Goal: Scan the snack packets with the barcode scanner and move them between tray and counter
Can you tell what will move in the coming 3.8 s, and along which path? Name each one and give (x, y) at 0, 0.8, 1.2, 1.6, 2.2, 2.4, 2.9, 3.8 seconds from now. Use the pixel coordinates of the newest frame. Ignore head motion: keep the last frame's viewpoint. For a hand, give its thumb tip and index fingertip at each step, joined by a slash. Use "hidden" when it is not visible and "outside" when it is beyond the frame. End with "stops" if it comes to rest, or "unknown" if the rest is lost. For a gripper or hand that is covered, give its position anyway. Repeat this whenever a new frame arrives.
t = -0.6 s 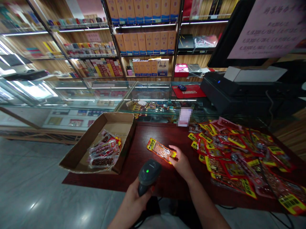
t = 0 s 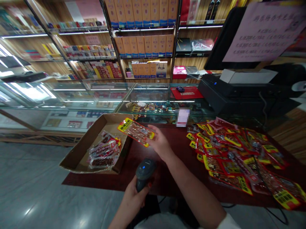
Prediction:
gray handheld barcode scanner: (144, 172) (147, 169) (144, 171) (140, 172) (146, 176) (149, 179) (151, 184) (148, 176)
yellow-ended snack packet: (136, 132) (106, 138) stops
small red snack packet: hidden hidden (187, 155) (165, 160) (166, 157) (166, 153) (167, 151) (113, 151)
left hand: (153, 183)/(149, 179) (154, 180)/(150, 178) (153, 181)/(148, 181) (149, 182)/(144, 180) (149, 188)/(150, 178) (148, 193)/(153, 186) (149, 199)/(155, 189) (150, 189)/(151, 182)
right hand: (143, 140)/(147, 128) (224, 171)/(229, 164) (188, 159)/(183, 151) (172, 164)/(164, 155) (172, 156)/(164, 147) (172, 151)/(167, 144) (171, 147)/(166, 134) (179, 145)/(177, 138)

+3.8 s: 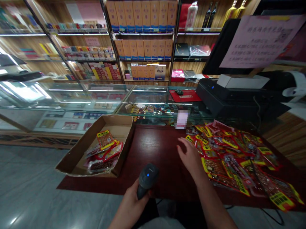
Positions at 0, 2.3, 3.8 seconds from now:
gray handheld barcode scanner: (148, 178) (144, 175) (139, 178)
orange snack packet with yellow top: hidden (175, 168) (139, 138)
left hand: (150, 192)/(151, 184) (148, 185)/(147, 180) (145, 188)/(143, 183)
right hand: (179, 147)/(177, 140) (178, 167)/(173, 165) (141, 141)/(139, 133)

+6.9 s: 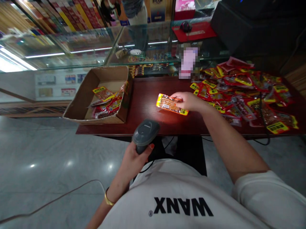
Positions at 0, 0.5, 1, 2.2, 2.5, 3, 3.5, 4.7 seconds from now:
gray handheld barcode scanner: (145, 135) (138, 126) (145, 115) (156, 112) (153, 112) (146, 111) (150, 117) (145, 116)
yellow-ended snack packet: (172, 104) (169, 88) (164, 82) (108, 78) stops
small red snack packet: hidden hidden hidden hidden (203, 80) (169, 99) (169, 93) (80, 88)
left hand: (153, 146)/(150, 147) (143, 136)/(140, 143) (151, 123)/(148, 123) (162, 119)/(158, 120) (161, 117)/(156, 119) (155, 116)/(150, 119) (157, 123)/(154, 121) (152, 121)/(148, 123)
right hand: (175, 106)/(168, 100) (175, 95)/(167, 90) (170, 94)/(162, 88) (204, 97)/(205, 92) (197, 96)/(193, 94) (171, 108)/(172, 99) (171, 96)/(169, 92) (182, 89)/(182, 78)

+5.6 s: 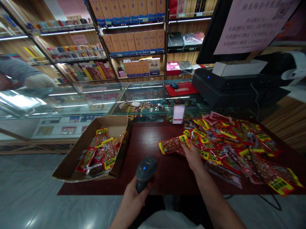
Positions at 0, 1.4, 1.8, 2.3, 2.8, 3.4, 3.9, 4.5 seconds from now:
gray handheld barcode scanner: (145, 172) (146, 174) (142, 174) (147, 170) (148, 173) (148, 173) (148, 177) (146, 179)
yellow-ended snack packet: (174, 144) (165, 145) (104, 152) stops
orange snack packet with yellow top: hidden hidden hidden (200, 150) (188, 153) (169, 155) (170, 149) (165, 147)
left hand: (152, 183)/(149, 182) (152, 185)/(150, 183) (151, 183)/(147, 182) (154, 181)/(150, 180) (154, 185)/(151, 183) (153, 186)/(151, 183) (153, 189)/(151, 187) (151, 191)/(148, 191)
right hand: (180, 142)/(181, 140) (170, 147)/(168, 145) (135, 146)/(134, 132) (200, 153)/(199, 151) (175, 167)/(177, 159) (173, 166)/(172, 153) (178, 159)/(172, 142) (173, 155)/(168, 139)

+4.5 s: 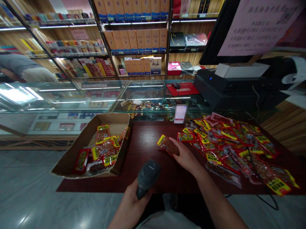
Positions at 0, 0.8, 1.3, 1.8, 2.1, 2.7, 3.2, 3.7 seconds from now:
gray handheld barcode scanner: (148, 177) (144, 170) (148, 171) (146, 171) (146, 172) (148, 174) (153, 175) (149, 177)
orange snack packet with yellow top: (168, 145) (117, 130) stops
small red snack packet: (185, 137) (182, 137) (165, 159) (161, 166) (168, 167) (171, 152) (174, 143) (166, 140)
left hand: (153, 189)/(150, 189) (152, 181)/(148, 181) (156, 183)/(152, 181) (154, 182)/(150, 183) (153, 183)/(149, 183) (155, 184)/(152, 183) (156, 188)/(157, 185) (152, 191)/(153, 188)
right hand: (175, 154)/(169, 138) (185, 139)/(179, 130) (178, 146)/(175, 138) (165, 164)/(153, 158) (171, 165)/(162, 159) (174, 154)/(170, 149) (174, 146)/(174, 143) (165, 144)/(166, 140)

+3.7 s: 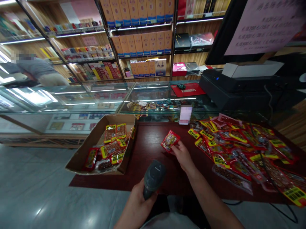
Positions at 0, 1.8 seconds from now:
small red snack packet: (170, 141) (117, 136)
clear packet of dark snack: (232, 179) (186, 151)
left hand: (157, 191)/(158, 189) (161, 184)/(158, 182)
right hand: (170, 145)/(171, 141) (184, 147)/(180, 146)

